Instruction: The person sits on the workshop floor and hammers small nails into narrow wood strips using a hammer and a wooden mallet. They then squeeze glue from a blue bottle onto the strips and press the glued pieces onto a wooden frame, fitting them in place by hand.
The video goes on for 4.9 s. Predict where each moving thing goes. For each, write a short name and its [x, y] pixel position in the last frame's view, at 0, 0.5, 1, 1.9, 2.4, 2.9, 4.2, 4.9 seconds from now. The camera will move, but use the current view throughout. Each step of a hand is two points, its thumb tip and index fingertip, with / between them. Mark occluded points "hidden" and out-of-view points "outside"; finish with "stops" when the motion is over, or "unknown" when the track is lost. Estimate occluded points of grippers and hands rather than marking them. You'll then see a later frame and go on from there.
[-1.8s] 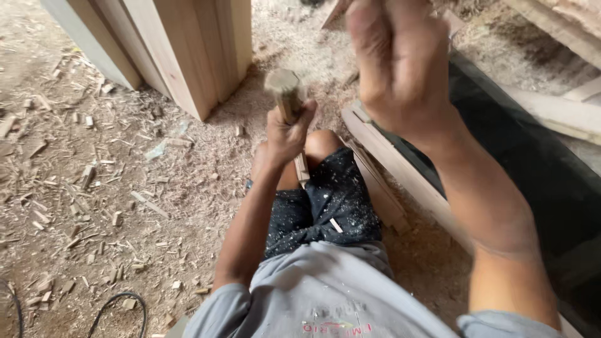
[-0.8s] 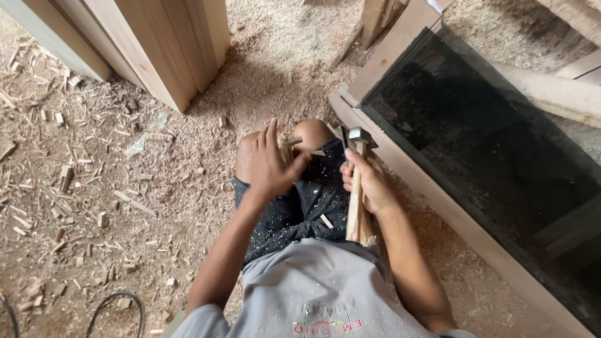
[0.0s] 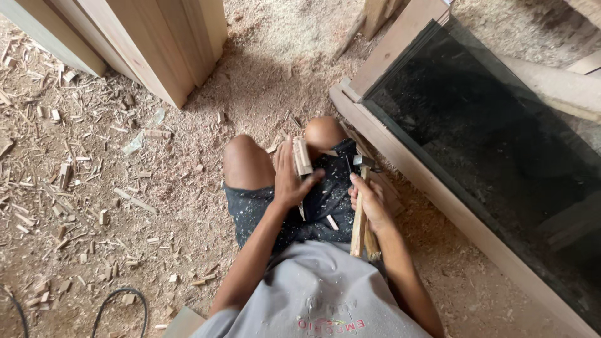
hammer with wooden handle: [361, 199] [377, 198] [389, 171] [372, 184] [360, 186] [345, 194] [381, 169] [357, 88]
chisel with wooden handle: [368, 223] [379, 225] [383, 196] [370, 209] [360, 211] [304, 223] [267, 104] [272, 113]
grooved wooden board with tenon ends: [301, 158] [255, 136] [240, 135] [285, 161] [289, 170] stops
left hand: [314, 172]/[289, 140] [271, 146]/[264, 146] [248, 136]/[247, 135] [283, 150]/[290, 145] [283, 179]/[295, 183] [320, 218]/[309, 207] [287, 111]/[280, 113] [300, 123]/[287, 128]
right hand: [354, 176]/[359, 191] [370, 175]/[372, 190] [385, 154]/[378, 150] [369, 161]/[372, 174] [347, 166]/[347, 175] [337, 169]/[319, 171] [370, 159]/[365, 159] [331, 124]/[324, 109]

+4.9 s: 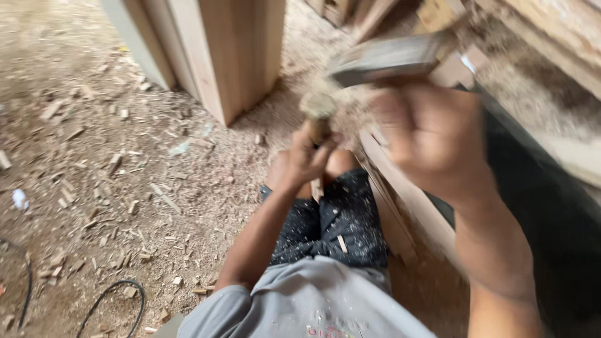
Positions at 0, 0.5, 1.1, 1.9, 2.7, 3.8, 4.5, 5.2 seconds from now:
hammer with wooden handle: [404, 70] [473, 34] [379, 192] [359, 177] [335, 203] [333, 205] [335, 204] [328, 191]
chisel with wooden handle: [318, 124] [322, 125] [365, 213] [360, 188] [332, 226] [332, 227] [336, 227] [335, 214]
grooved wooden board with tenon ends: [316, 188] [316, 188] [302, 172] [285, 154] [282, 151] [297, 156] [290, 153] [288, 192]
left hand: [340, 135]/[328, 139] [333, 128]/[319, 139] [344, 201]/[348, 166] [276, 133]/[278, 119] [253, 110]/[260, 114] [275, 113]/[283, 110] [275, 121]/[281, 104] [262, 192]/[267, 179]
right hand: [384, 90]/[378, 87] [417, 67]/[406, 80] [371, 166]/[369, 175] [338, 169]/[345, 178] [322, 178]/[326, 184] [320, 184]/[321, 190] [322, 184]/[321, 189] [319, 184]/[322, 183]

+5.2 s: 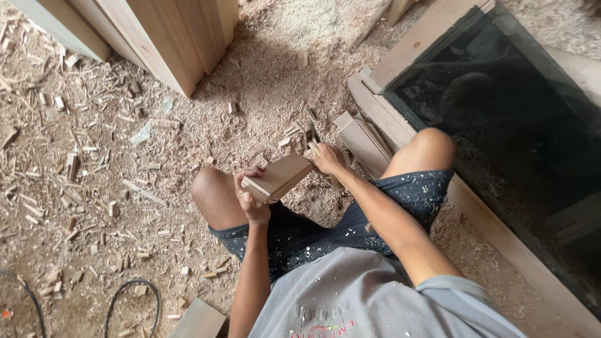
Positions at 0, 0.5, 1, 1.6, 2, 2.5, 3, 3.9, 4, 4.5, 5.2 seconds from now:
hammer with wooden handle: [321, 155] [287, 119] [298, 136] [299, 123] stops
chisel with wooden handle: [332, 176] [320, 165] [309, 155] [271, 121] stops
grooved wooden board with tenon ends: [279, 177] [288, 180] [287, 179] [274, 167] [277, 162] [292, 168] [303, 169] [318, 154] [322, 155] [325, 169] [329, 187]
blue and white glue pouch: hidden hidden hidden hidden hidden outside outside [396, 94] [388, 85] [314, 147] [338, 156]
left hand: [250, 193]/[252, 170] [264, 191]/[266, 167] [274, 190]/[277, 166] [272, 179]/[276, 156] [275, 167]/[277, 148] [276, 166]/[278, 147] [296, 166]/[296, 146] [319, 157]/[327, 157] [320, 156]/[330, 154] [323, 144]/[328, 145] [327, 180]/[342, 167]
right hand: [312, 155]/[315, 153] [281, 131]/[283, 127] [285, 140]/[289, 135] [275, 133]/[291, 129] [290, 89]/[294, 84] outside outside [434, 92]/[432, 82] [415, 99]/[413, 90] [332, 170]/[330, 161] [342, 163]/[333, 148]

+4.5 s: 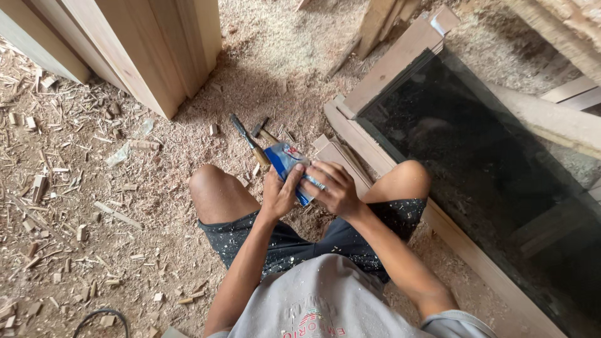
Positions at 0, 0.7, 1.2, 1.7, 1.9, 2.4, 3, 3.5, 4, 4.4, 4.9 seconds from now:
grooved wooden board with tenon ends: [300, 189] [304, 206] [283, 199] [279, 195] [280, 190] [217, 159] [218, 171] [228, 170] [225, 167] [224, 163] [221, 162]
blue and white glue pouch: [291, 169] [313, 177] [345, 183] [347, 188] [349, 187] [354, 200] [322, 208] [304, 221] [293, 226] [289, 217] [291, 214]
left hand: [298, 166]/[304, 167] [303, 200]/[316, 187] [307, 211]/[266, 182] [299, 191]/[254, 177] [305, 186]/[274, 169] [212, 162]/[212, 134] [210, 171]/[216, 157] [223, 170]/[239, 152] [227, 171]/[238, 153] [234, 169]/[247, 155] [238, 169]/[245, 153]
right hand: [308, 190]/[305, 181] [316, 183]/[308, 170] [337, 167]/[338, 167] [340, 171]/[346, 187] [339, 175]/[345, 189] [338, 195]/[341, 188] [323, 201]/[317, 193] [298, 212]/[301, 202] [284, 219]/[283, 203] [280, 216]/[286, 205] [285, 214]/[293, 206]

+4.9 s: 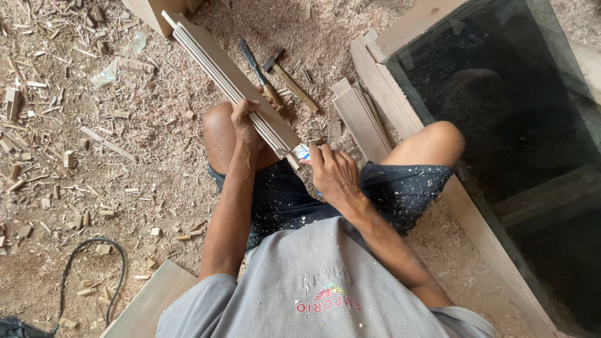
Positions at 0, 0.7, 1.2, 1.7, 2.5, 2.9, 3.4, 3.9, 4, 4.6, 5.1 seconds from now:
grooved wooden board with tenon ends: [235, 89] [229, 91] [227, 85] [233, 93] [250, 108] [271, 106] [285, 100] [284, 84] [285, 78] [230, 46] [230, 28]
blue and white glue pouch: [308, 160] [308, 157] [306, 162] [310, 158] [328, 159] [319, 130] [334, 113] [339, 84] [336, 85] [382, 88] [391, 102]
left hand: [255, 100]/[263, 83] [251, 105]/[257, 87] [253, 102]/[253, 86] [252, 106]/[257, 89] [241, 91]/[255, 88] [233, 81]/[269, 90] [246, 78]/[286, 81] [245, 61]/[282, 64] [244, 55]/[282, 57] [167, 19]/[225, 9] [201, 4]/outside
right hand: [304, 159]/[313, 152] [308, 154]/[311, 149] [308, 157]/[311, 151] [316, 151]/[318, 150] [331, 153]/[336, 138] [328, 133]/[331, 114] [347, 115]/[343, 96] [357, 93]/[347, 67] [357, 86]/[346, 61] [386, 51]/[377, 57] [407, 72]/[404, 54]

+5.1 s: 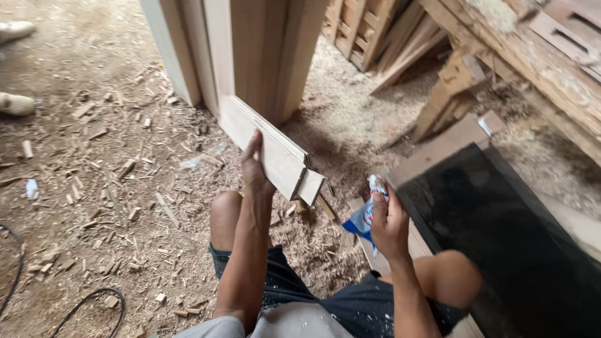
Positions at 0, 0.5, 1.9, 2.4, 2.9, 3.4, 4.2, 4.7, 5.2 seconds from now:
grooved wooden board with tenon ends: [269, 150] [252, 145] [249, 153] [256, 155] [294, 131] [289, 161] [338, 169] [349, 168] [351, 157]
blue and white glue pouch: [368, 214] [343, 195] [332, 199] [364, 224] [395, 213] [365, 202] [373, 191] [383, 189] [375, 178]
left hand: [256, 136]/[266, 128] [272, 154]/[258, 142] [274, 157]/[244, 149] [272, 154]/[265, 140] [306, 144]/[295, 118] [294, 173]/[312, 145] [331, 180]/[342, 148] [339, 178]/[353, 147] [343, 170]/[353, 140]
right hand: [379, 194]/[379, 183] [359, 194]/[349, 176] [344, 204]/[342, 186] [363, 207]/[364, 190] [398, 186]/[395, 177] [375, 186]/[379, 167] [388, 180]/[388, 152] [398, 178]/[396, 155] [393, 185]/[390, 159]

